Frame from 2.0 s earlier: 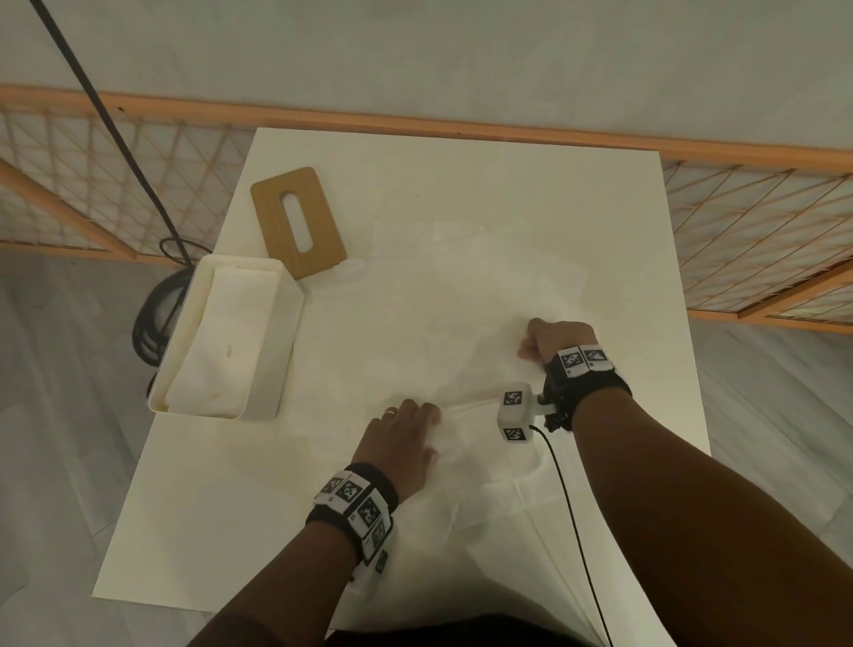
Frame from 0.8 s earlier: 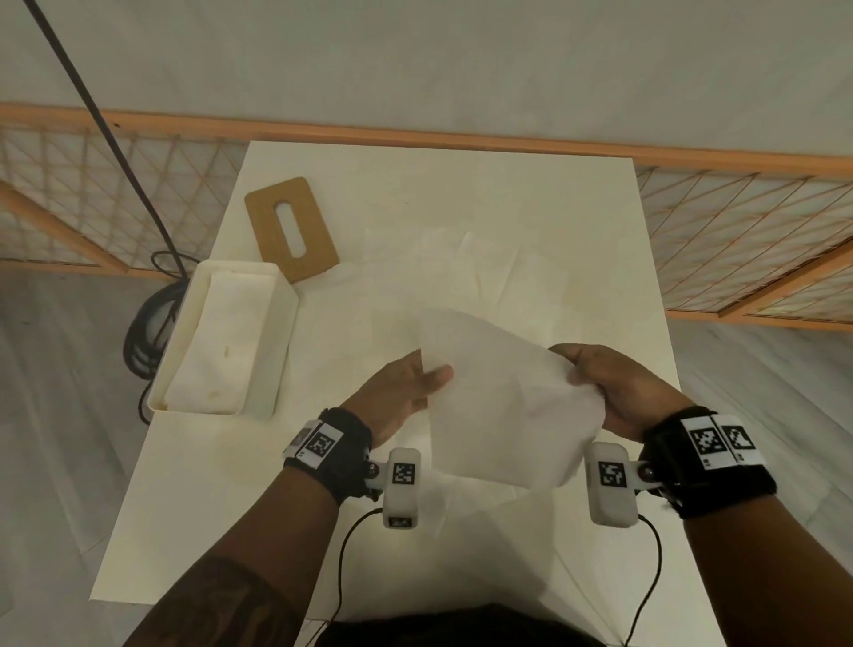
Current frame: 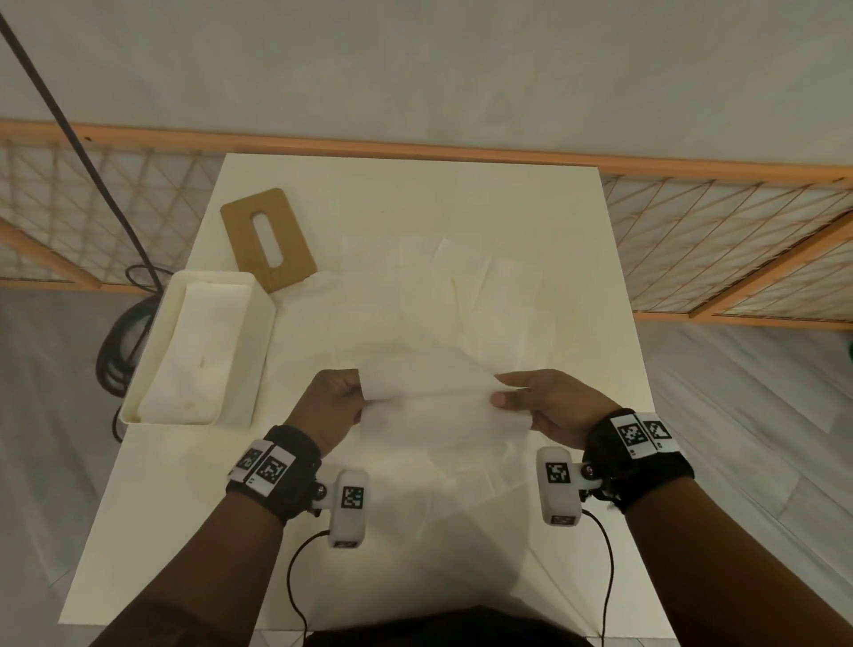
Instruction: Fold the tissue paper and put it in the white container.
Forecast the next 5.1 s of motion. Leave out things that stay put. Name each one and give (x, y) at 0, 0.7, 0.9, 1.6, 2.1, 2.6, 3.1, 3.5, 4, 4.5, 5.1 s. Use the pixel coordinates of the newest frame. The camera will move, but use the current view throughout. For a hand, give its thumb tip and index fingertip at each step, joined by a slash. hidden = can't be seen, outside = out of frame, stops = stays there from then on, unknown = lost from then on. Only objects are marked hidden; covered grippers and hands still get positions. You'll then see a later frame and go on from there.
white tissue sheet: (440, 416) (445, 415) (450, 421) (437, 434) hidden hidden hidden hidden hidden hidden hidden
white tissue sheet: hidden hidden hidden hidden (354, 354) (374, 348) (432, 378) (423, 369) (490, 344) (453, 399) (443, 439)
left hand: (391, 391)/(399, 380) (383, 405)/(396, 400) (359, 419)/(381, 416) (372, 447)/(387, 444) (400, 443)/(385, 403) (402, 435)/(388, 420) (382, 377)/(367, 359) (360, 364)/(342, 358) (413, 332)/(400, 320) (409, 372)/(412, 361) (361, 429)/(395, 417)
right hand: (494, 398)/(483, 385) (504, 407)/(511, 401) (525, 408)/(521, 407) (462, 371)/(475, 360) (371, 386)/(392, 387) (439, 337)/(446, 333) (488, 356)/(479, 357) (479, 327)/(480, 322) (521, 350)/(482, 332) (506, 368)/(485, 380) (519, 415)/(497, 421)

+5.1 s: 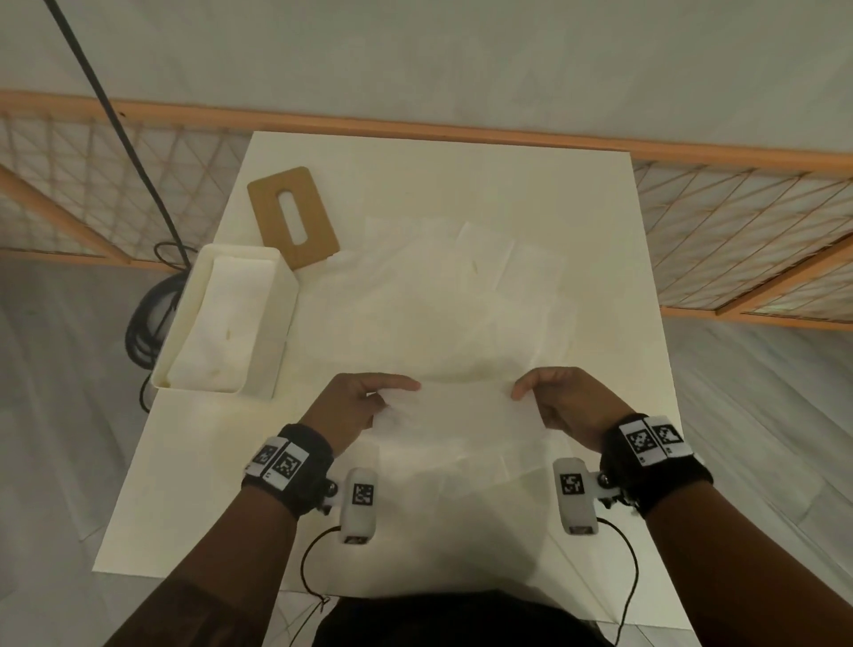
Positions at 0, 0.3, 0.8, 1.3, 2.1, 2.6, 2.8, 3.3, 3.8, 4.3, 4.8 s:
white tissue sheet: (460, 419) (453, 428) (456, 422) (441, 424) hidden hidden hidden hidden hidden hidden hidden
white tissue sheet: hidden hidden hidden (411, 323) (474, 351) (455, 359) (454, 368) (461, 394) (461, 416) (431, 409) (431, 409)
white tissue sheet: hidden hidden hidden hidden hidden hidden hidden hidden hidden (450, 302) (461, 326)
left hand: (380, 405)/(413, 394) (381, 420)/(407, 413) (403, 421)/(409, 418) (419, 426)/(418, 411) (415, 337)/(430, 340) (391, 333)/(403, 334) (397, 348)/(405, 336) (384, 384)/(399, 386) (408, 420)/(405, 417) (408, 423)/(407, 417) (358, 309)/(395, 330)
right hand: (538, 399)/(516, 403) (530, 399)/(501, 401) (508, 390)/(504, 384) (451, 345)/(465, 355) (538, 309)/(535, 323) (512, 337)/(493, 336) (513, 337)/(500, 344) (536, 373)/(521, 370) (510, 391)/(502, 380) (462, 316)/(475, 336) (518, 311)/(488, 304)

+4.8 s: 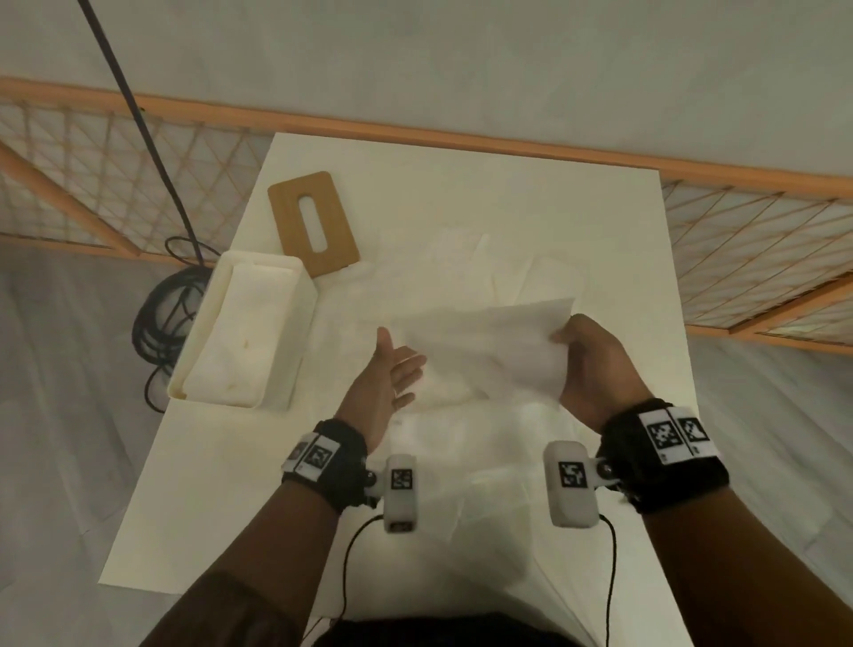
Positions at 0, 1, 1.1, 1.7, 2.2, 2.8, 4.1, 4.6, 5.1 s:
white tissue sheet: (490, 351) (488, 438) (485, 440) (473, 445) hidden hidden hidden hidden hidden
stack of folded white tissues: hidden hidden hidden hidden (497, 432) (490, 409) (508, 447) (515, 457) (505, 452)
left hand: (384, 328)/(418, 348) (422, 425)/(440, 422) (430, 419)/(436, 425) (437, 448)/(429, 414) (488, 440)/(477, 422) (492, 416)/(470, 379) (497, 436)/(482, 386) (483, 454)/(488, 388) (497, 460)/(467, 420)
right hand: (552, 340)/(519, 329) (569, 418)/(536, 413) (556, 398)/(527, 412) (500, 429)/(505, 402) (514, 395)/(517, 372) (497, 406)/(506, 382) (530, 388)/(512, 389) (546, 395)/(527, 377) (513, 424)/(511, 422)

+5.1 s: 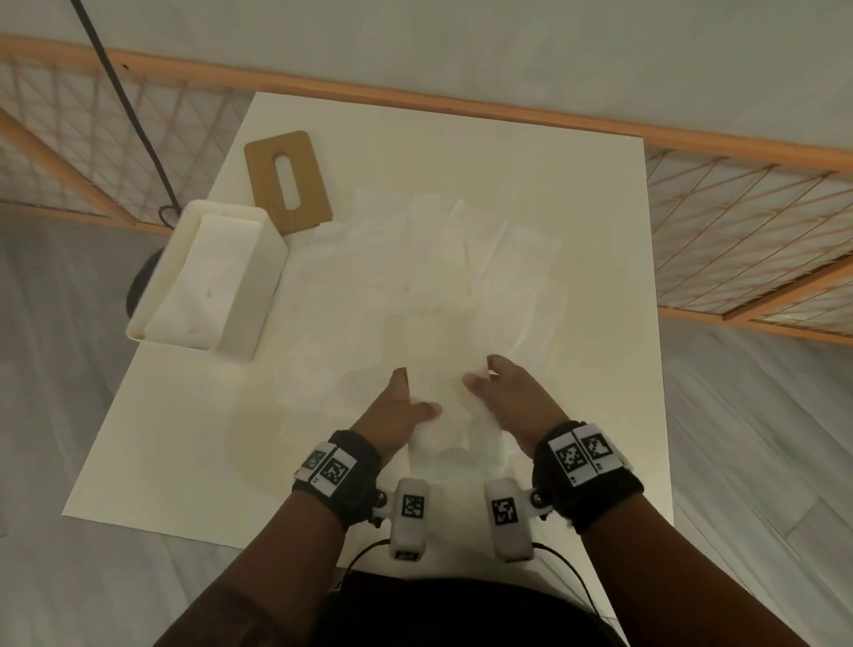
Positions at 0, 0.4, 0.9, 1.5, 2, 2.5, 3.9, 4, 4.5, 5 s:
stack of folded white tissues: (450, 398) (351, 376) (186, 264) (203, 266) stops
white tissue sheet: hidden hidden hidden hidden hidden (320, 292) (360, 376) (372, 378) (393, 378) (393, 378)
white tissue sheet: hidden hidden hidden hidden hidden hidden hidden hidden (411, 284) (453, 326)
left hand: (446, 409)/(424, 374) (344, 367)/(354, 309) (162, 296)/(190, 243) (200, 323)/(217, 263) (219, 287)/(215, 234) (333, 338)/(302, 306) (356, 385)/(357, 386) (363, 382)/(361, 376) (411, 316)/(409, 317) (391, 292)/(381, 276)
right hand: (466, 376)/(466, 376) (399, 357)/(382, 315) (212, 294)/(222, 233) (209, 319)/(235, 236) (322, 269)/(340, 264) (402, 340)/(429, 326) (471, 366)/(468, 373) (464, 375)/(472, 369) (446, 347)/(445, 351) (463, 321)/(456, 311)

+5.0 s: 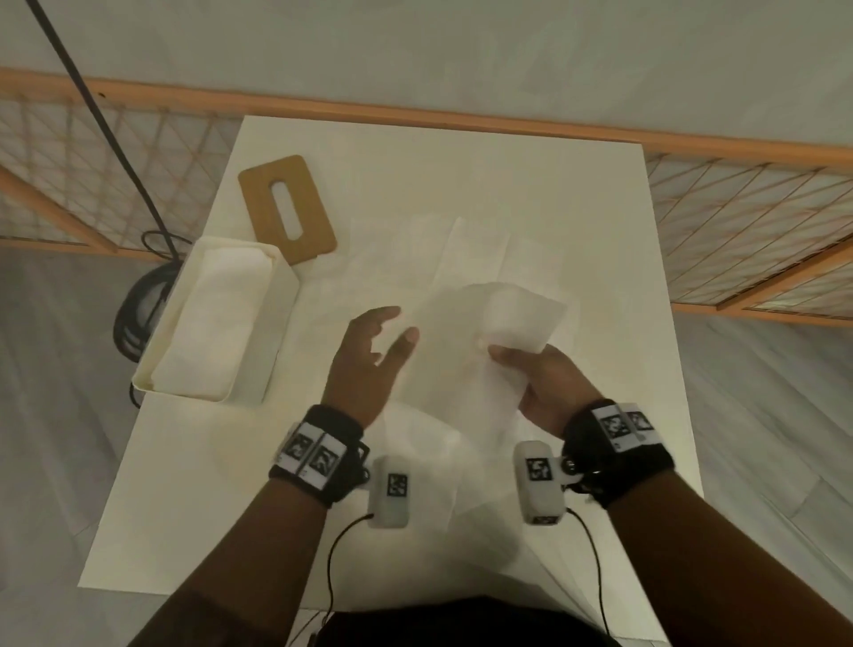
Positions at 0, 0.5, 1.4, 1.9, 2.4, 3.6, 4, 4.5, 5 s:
white tissue sheet: (480, 358) (468, 398) (461, 426) (461, 426) hidden hidden hidden hidden hidden
white tissue sheet: hidden hidden (455, 330) (474, 311) (481, 374) (463, 412) (474, 434) (442, 429) (442, 429)
left hand: (417, 331)/(403, 311) (404, 388)/(416, 379) (421, 431)/(429, 392) (421, 428)/(423, 391) (444, 360)/(438, 347) (390, 402)/(414, 395) (419, 421)/(423, 410) (427, 434)/(423, 388) (424, 434)/(425, 400)
right hand: (491, 353)/(481, 341) (534, 386)/(519, 377) (476, 354)/(504, 361) (521, 307)/(524, 320) (543, 297)/(510, 332) (544, 398)/(518, 389) (529, 410)/(527, 392) (426, 369)/(449, 352) (445, 334)/(458, 341)

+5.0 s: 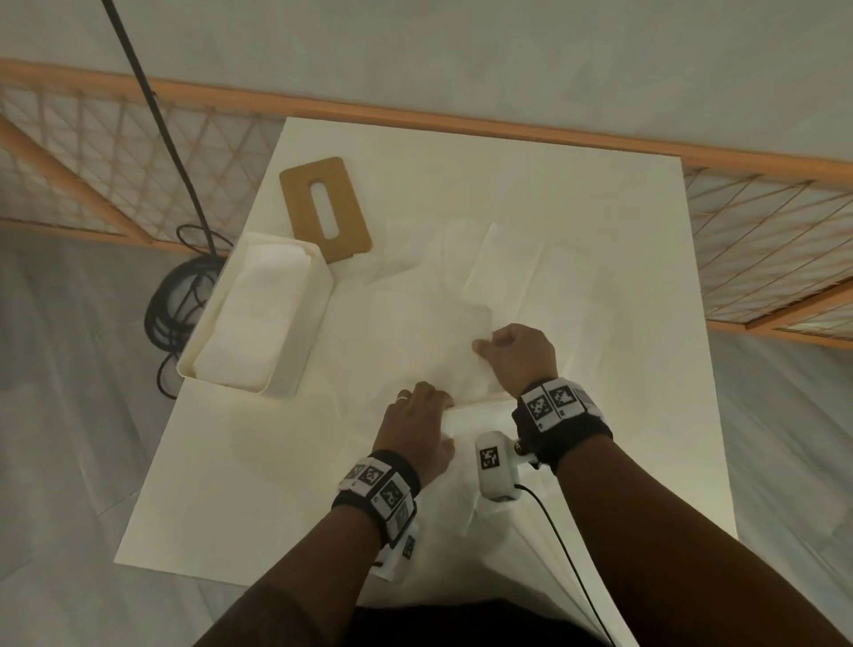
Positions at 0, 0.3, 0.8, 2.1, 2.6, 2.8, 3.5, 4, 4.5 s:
white tissue sheet: (424, 340) (450, 329) (508, 339) (516, 400) (503, 437) (498, 432) (498, 432) hidden hidden
white tissue sheet: hidden hidden hidden hidden hidden (555, 332) (585, 291) (592, 348) (518, 374)
left hand: (451, 436)/(453, 403) (439, 428)/(443, 392) (482, 352)/(495, 349) (445, 373)/(445, 371) (439, 420)/(435, 421) (440, 424)/(439, 400) (462, 412)/(450, 386) (568, 338)/(558, 284) (472, 366)/(466, 348)
right hand: (477, 338)/(489, 346) (522, 308)/(530, 333) (613, 269)/(578, 299) (572, 387)/(577, 371) (543, 394)/(543, 392) (526, 377)/(538, 367) (610, 302)/(592, 295) (625, 317)/(603, 327) (567, 361)/(551, 363)

